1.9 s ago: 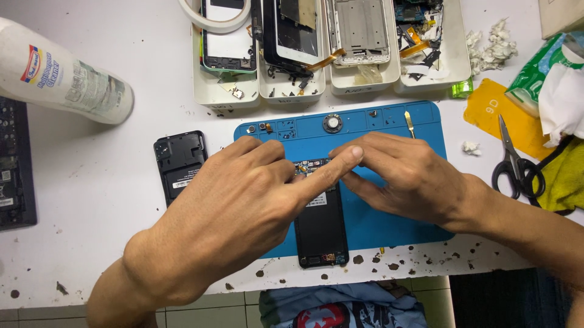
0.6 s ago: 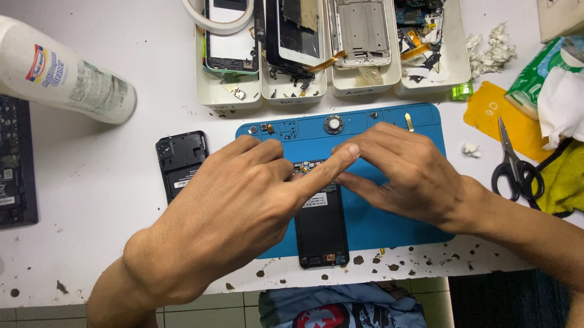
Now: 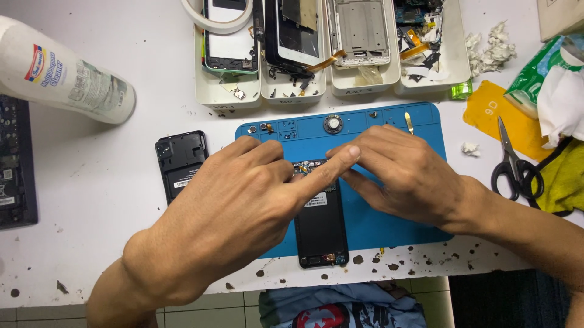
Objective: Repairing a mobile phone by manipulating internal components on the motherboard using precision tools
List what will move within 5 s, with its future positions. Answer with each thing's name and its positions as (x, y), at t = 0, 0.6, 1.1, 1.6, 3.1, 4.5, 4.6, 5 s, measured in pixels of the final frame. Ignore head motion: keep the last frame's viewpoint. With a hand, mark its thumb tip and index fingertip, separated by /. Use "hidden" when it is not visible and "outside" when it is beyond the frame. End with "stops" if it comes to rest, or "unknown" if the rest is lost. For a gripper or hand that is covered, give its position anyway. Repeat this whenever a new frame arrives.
left hand: (275, 185)/(354, 146) (274, 185)/(354, 145) (271, 183)/(353, 146) (270, 184)/(351, 145) (269, 183)/(352, 146) (269, 182)/(362, 146) (264, 173)/(353, 131) (316, 214)/(322, 180)
right hand: (338, 168)/(334, 158) (338, 167)/(341, 159) (336, 171)/(345, 156) (340, 168)/(343, 159) (338, 169)/(342, 158) (339, 177)/(335, 162) (343, 172)/(355, 165) (338, 171)/(336, 154)

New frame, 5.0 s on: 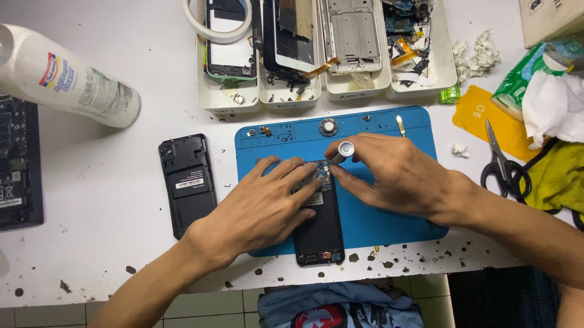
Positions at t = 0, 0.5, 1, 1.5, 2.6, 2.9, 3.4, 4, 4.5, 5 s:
silver precision screwdriver: (340, 155) (357, 156) (363, 176) (353, 173) (353, 173) (353, 173) (353, 173) (313, 191) (257, 206) hidden
black tweezers: hidden hidden (258, 185) (319, 207) (367, 162) (366, 179) (359, 187) (337, 191) (384, 150) (369, 167)
left hand: (312, 213)/(318, 181) (303, 208)/(323, 181) (268, 206)/(257, 194) (303, 226)/(298, 213) (315, 196)/(324, 169) (312, 188)/(324, 168) (313, 186)/(324, 167) (316, 166)/(321, 174) (268, 184)/(262, 185) (301, 188)/(307, 165)
right hand: (332, 171)/(330, 155) (356, 171)/(352, 144) (364, 186)/(367, 171) (342, 222)/(335, 181) (374, 170)/(374, 155) (363, 196)/(367, 169) (359, 193)/(366, 183) (326, 204)/(330, 193) (378, 157)/(362, 146) (366, 175)/(358, 159)

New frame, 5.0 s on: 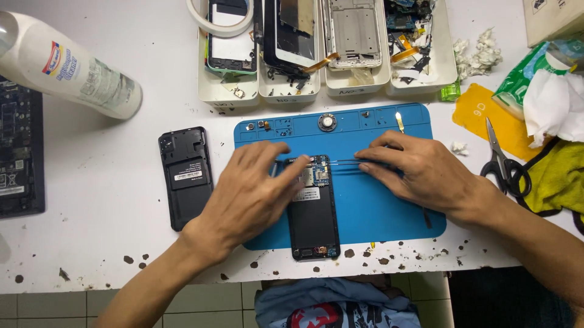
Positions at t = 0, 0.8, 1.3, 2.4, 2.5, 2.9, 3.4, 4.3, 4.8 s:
black tweezers: (367, 162) (358, 165) (355, 165) (355, 164) (356, 165) (357, 164) (356, 164) (359, 163) (364, 160)
left hand: (298, 181)/(305, 158) (312, 197)/(322, 173) (311, 196)/(322, 174) (311, 200)/(322, 173) (311, 201)/(322, 174) (311, 201)/(322, 173) (311, 202)/(322, 174) (311, 201)/(322, 170) (298, 173)/(296, 156)

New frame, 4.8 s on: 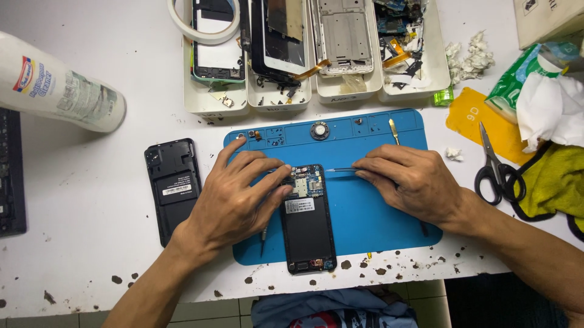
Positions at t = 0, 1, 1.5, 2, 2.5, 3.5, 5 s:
black tweezers: (358, 170) (407, 120) (402, 123) (402, 126) (403, 127) (364, 175) (350, 182)
left hand: (290, 187)/(288, 170) (290, 183)/(285, 176) (289, 184)/(286, 175) (289, 185)/(286, 176) (289, 185)/(286, 174) (292, 206)/(292, 166) (295, 198)/(296, 170)
right hand: (357, 174)/(355, 165) (408, 124)/(413, 116) (405, 128)/(406, 118) (403, 129)/(404, 121) (405, 132)/(408, 119) (366, 180)/(359, 166) (356, 184)/(349, 176)

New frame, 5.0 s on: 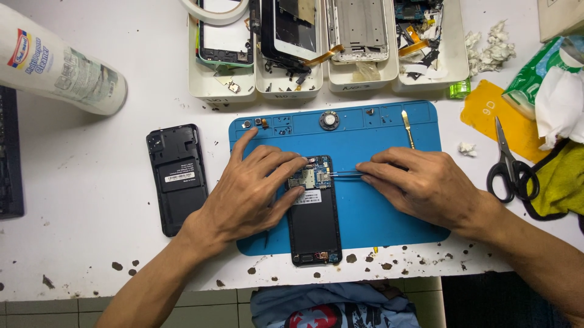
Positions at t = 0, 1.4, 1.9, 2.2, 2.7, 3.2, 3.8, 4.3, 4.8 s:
black tweezers: (360, 174) (353, 173) (355, 174) (356, 175) (357, 174) (368, 165) (383, 160) (383, 169) (391, 194)
left hand: (302, 189)/(305, 160) (288, 198)/(298, 154) (289, 199)/(299, 154) (296, 191)/(303, 154) (297, 190)/(303, 154) (297, 190)/(303, 154) (299, 190)/(303, 155) (269, 193)/(243, 204) (272, 263)/(264, 283)
right hand: (366, 177)/(359, 167) (362, 179)/(356, 168) (362, 179)/(356, 168) (363, 179)/(356, 168) (363, 179)/(356, 168) (374, 170)/(367, 156) (374, 168)/(374, 153) (371, 173)/(373, 150) (367, 193)/(373, 153)

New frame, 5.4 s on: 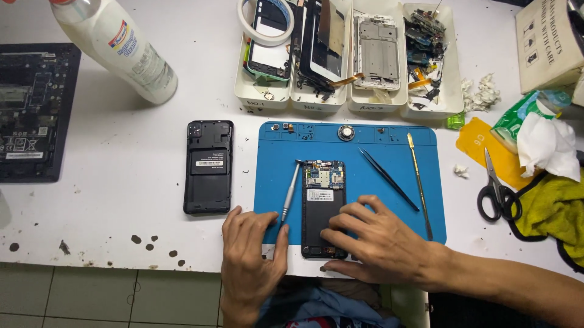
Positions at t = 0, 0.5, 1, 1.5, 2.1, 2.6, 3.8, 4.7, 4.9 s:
opened black smartphone with exposed motherboard: (324, 210) (329, 208) (336, 198) (333, 194) (338, 190) (352, 181) (357, 171) (347, 180) (347, 180)
silver precision screwdriver: (290, 194) (286, 192) (282, 200) (283, 204) (295, 203) (332, 209) (412, 174) (378, 167) (379, 165)
left hand: (286, 227)/(276, 216) (271, 222)/(265, 214) (254, 229)/(238, 230) (250, 229)/(229, 234) (257, 220)/(236, 225) (292, 213)/(270, 213) (351, 186)/(363, 189) (306, 143)/(343, 140) (305, 144)/(344, 141)
right hand: (325, 266)/(325, 233) (337, 255)/(336, 242) (357, 250)/(352, 215) (334, 233)/(344, 174) (363, 215)/(344, 172) (377, 206)/(353, 160) (405, 176)/(383, 173) (372, 161)/(365, 152) (375, 158)/(365, 149)

